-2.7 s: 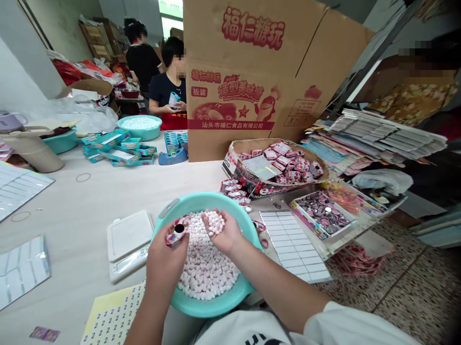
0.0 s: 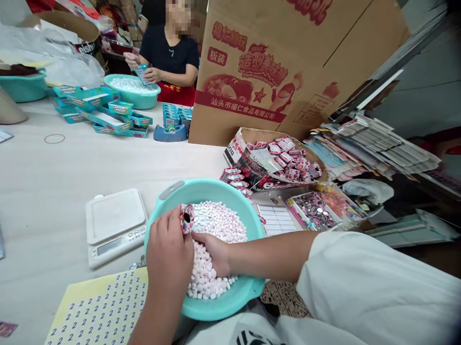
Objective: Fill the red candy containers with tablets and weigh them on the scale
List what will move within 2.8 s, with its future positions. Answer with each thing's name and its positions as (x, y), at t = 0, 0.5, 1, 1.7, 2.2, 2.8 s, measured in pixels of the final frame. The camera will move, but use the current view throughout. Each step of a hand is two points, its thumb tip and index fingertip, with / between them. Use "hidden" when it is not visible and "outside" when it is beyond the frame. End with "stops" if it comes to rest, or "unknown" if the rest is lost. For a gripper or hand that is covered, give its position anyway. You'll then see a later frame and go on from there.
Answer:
red candy container: (187, 219) (180, 222) (213, 236) (212, 237) stops
handful of pale pink tablets: (202, 257) (211, 219) (230, 205) (232, 213) (229, 216) hidden
left hand: (182, 229)/(180, 206) (189, 224)/(180, 208) (212, 240)/(216, 221) stops
right hand: (189, 235)/(173, 254) (214, 203)/(206, 203) (238, 190)/(235, 189) (245, 195)/(240, 204) (243, 196)/(237, 207) (234, 205)/(224, 209)

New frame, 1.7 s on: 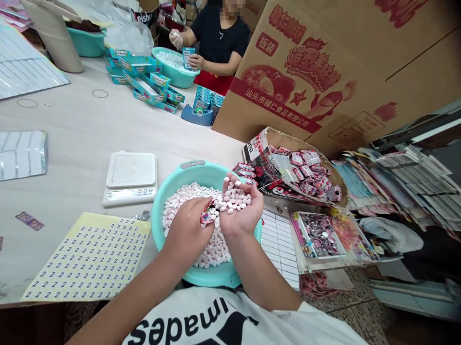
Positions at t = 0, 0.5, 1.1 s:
right hand: (253, 184)/(245, 190) (250, 183)/(241, 190) (239, 186)/(228, 187)

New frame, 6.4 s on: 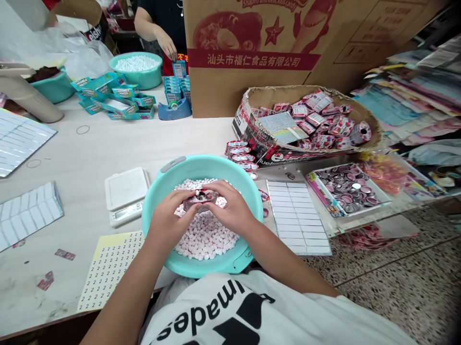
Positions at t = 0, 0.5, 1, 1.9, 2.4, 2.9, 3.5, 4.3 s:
red candy container: (201, 198) (199, 199) (96, 195) (114, 185) (119, 184) (119, 184) (90, 180) (86, 178)
left hand: (198, 204)/(196, 192) (197, 209)/(200, 190) (103, 202)/(83, 183) (112, 186)/(106, 174) (135, 203)/(106, 201) (138, 204)/(104, 197) (91, 188)/(84, 178) (85, 187)/(80, 176)
right hand: (205, 202)/(200, 191) (203, 205)/(204, 186) (204, 247)/(193, 227) (208, 241)/(195, 222) (205, 237)/(196, 219) (206, 237)/(196, 219) (204, 233)/(197, 218) (210, 238)/(202, 228)

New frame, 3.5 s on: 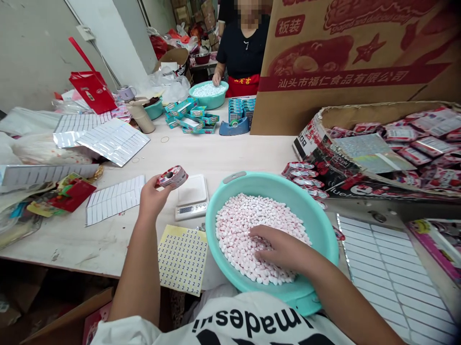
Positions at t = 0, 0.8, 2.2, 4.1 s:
red candy container: (172, 178) (172, 177) (183, 184) (186, 187)
left hand: (173, 185)/(169, 177) (172, 184)/(169, 175) (184, 189)/(175, 177) unknown
right hand: (258, 253)/(249, 234) (264, 261)/(255, 247) (266, 247)/(260, 249) (266, 251)/(257, 244)

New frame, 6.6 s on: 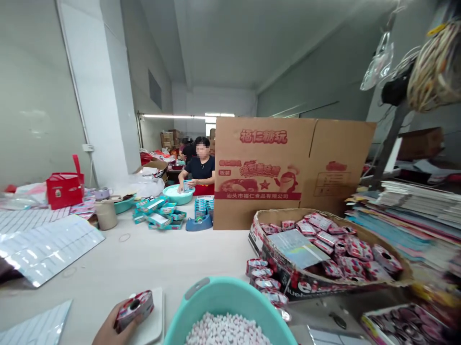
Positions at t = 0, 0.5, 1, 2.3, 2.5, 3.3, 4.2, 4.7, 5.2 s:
red candy container: (134, 310) (136, 308) (138, 306) (138, 306) (139, 306) (138, 306) (186, 332) (141, 306) (135, 307)

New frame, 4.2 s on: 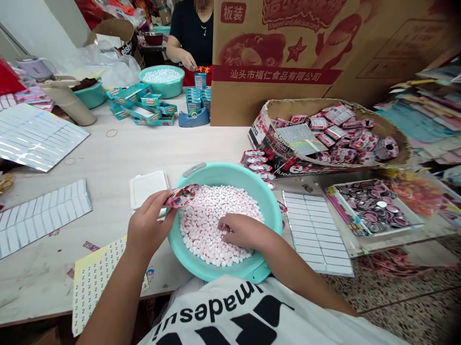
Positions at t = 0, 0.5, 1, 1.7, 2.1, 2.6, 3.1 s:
red candy container: (182, 197) (138, 184) (138, 185) (138, 186) (138, 186) hidden hidden
left hand: (176, 208)/(175, 191) (140, 191)/(131, 184) (120, 191)/(120, 184) (92, 198)/(113, 190) (104, 194)/(118, 188) unknown

